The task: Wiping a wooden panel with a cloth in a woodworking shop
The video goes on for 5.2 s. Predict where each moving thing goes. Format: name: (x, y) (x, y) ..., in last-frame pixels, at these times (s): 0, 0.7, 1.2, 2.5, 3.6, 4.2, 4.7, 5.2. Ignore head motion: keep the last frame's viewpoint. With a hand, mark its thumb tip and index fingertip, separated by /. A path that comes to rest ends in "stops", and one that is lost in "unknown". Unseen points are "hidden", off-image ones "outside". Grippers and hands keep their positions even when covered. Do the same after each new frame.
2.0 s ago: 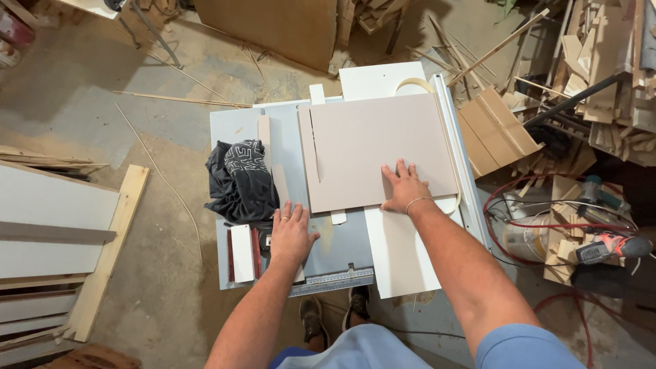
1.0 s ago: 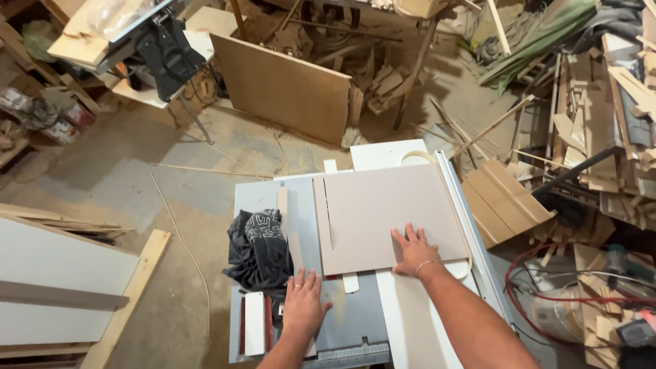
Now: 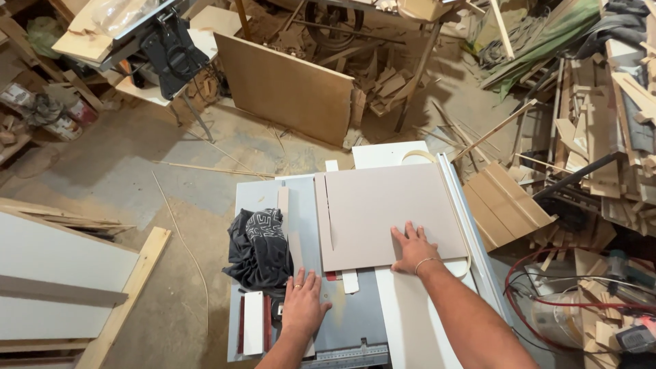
beige wooden panel: (388, 216) (386, 215) (385, 212) (389, 208) (382, 204) (383, 202) stops
left hand: (330, 304)/(318, 276) (329, 305)/(317, 277) (329, 305)/(317, 277) (332, 309)/(320, 282) (324, 282)/(315, 268) (324, 263)/(319, 245) (323, 261)/(323, 250) (323, 258)/(322, 251)
right hand: (393, 269)/(394, 229) (392, 268)/(392, 228) (391, 265)/(392, 226) (395, 261)/(394, 223) (390, 258)/(388, 220) (389, 255)/(389, 218) stops

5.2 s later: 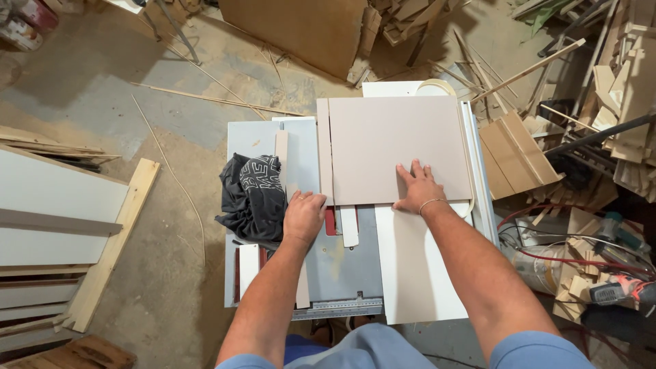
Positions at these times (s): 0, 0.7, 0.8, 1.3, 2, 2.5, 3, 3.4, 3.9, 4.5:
beige wooden panel: (396, 150) (398, 147) (399, 145) (399, 142) (397, 138) (397, 136) (397, 131) (398, 129) (397, 125) (398, 122)
narrow beige offcut strip: (325, 151) (320, 137) (320, 136) (310, 145) (305, 172) (305, 178) stops
left hand: (324, 208)/(323, 201) (319, 191)/(313, 191) (321, 191)/(313, 190) (319, 204)/(311, 199) (323, 238)/(312, 232) (385, 292)/(382, 249) (393, 285)/(388, 242) stops
right hand: (395, 208)/(398, 168) (395, 204)/(399, 164) (395, 204)/(399, 164) (396, 200)/(399, 160) (394, 195)/(397, 156) (392, 192)/(397, 151) (391, 189)/(397, 148) (392, 186)/(396, 146) (391, 184)/(396, 142) (392, 179)/(396, 139)

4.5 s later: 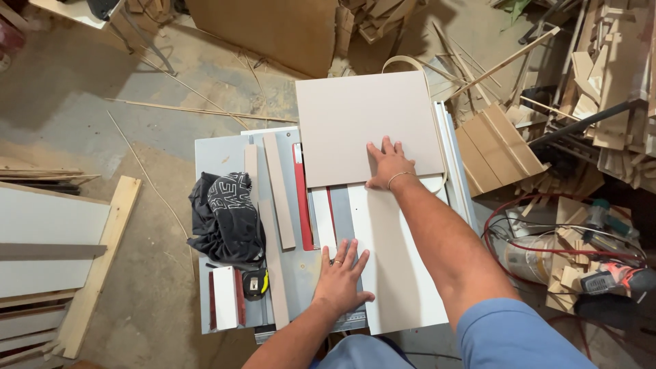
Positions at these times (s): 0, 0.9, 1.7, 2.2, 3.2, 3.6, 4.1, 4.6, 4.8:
beige wooden panel: (369, 128) (368, 120) (370, 112) (371, 112) (368, 108) (364, 105) (357, 107) (358, 111) (363, 106)
curled cream edge banding: (436, 121) (436, 121) (436, 121) (436, 121) (436, 121) (436, 121) (436, 121) (444, 130) (447, 131)
left hand: (374, 297)/(367, 251) (374, 296)/(367, 251) (376, 296)/(368, 250) (423, 233)/(420, 207) (428, 195)/(427, 192) (341, 133)/(330, 131) (293, 97)/(282, 106) (303, 95)/(293, 102) (310, 90)/(303, 96)
right hand: (367, 187)/(370, 144) (366, 179)/(368, 137) (365, 171)/(369, 129) (368, 167)/(371, 130) (374, 164)/(370, 130) (371, 160)/(366, 129) (370, 156)/(368, 125) (427, 178)/(428, 165) (430, 169)/(434, 169)

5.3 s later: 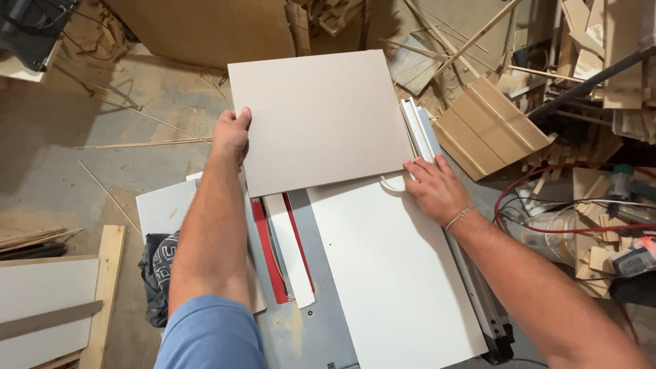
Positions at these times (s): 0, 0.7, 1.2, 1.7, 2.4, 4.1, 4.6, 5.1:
beige wooden panel: (319, 122) (227, 109) (4, 356) outside outside outside outside outside
black printed cloth: (158, 275) (158, 275) (158, 275) (158, 275) (158, 275) (158, 275) (174, 295) outside
curled cream edge banding: (394, 186) (409, 142) (449, 227) (428, 342) (415, 283) (401, 268) stops
left hand: (248, 107)/(247, 115) (130, 144)/(121, 146) outside outside outside unknown
right hand: (410, 188)/(413, 188) (422, 192)/(426, 195) (438, 307)/(459, 330) (442, 335)/(446, 335) (411, 346)/(420, 316) outside (158, 314)/(180, 292) outside

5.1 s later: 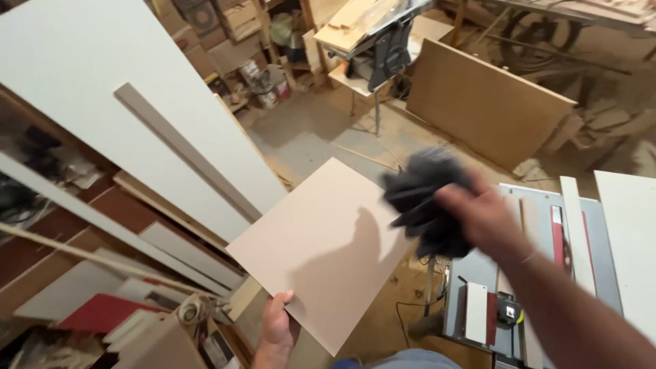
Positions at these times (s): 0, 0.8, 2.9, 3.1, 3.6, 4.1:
beige wooden panel: (323, 251) (318, 242) hidden (298, 210) (257, 196) (324, 148)
black printed cloth: (430, 202) (421, 197) (334, 223) (315, 205) (353, 276) (376, 278)
left hand: (291, 292)/(297, 273) (270, 279)/(278, 253) unknown
right hand: (445, 192)/(440, 165) (405, 159)/(412, 152) (314, 217)/(314, 185) (296, 196)/(288, 169) (358, 266)/(357, 256) (339, 262)/(352, 259)

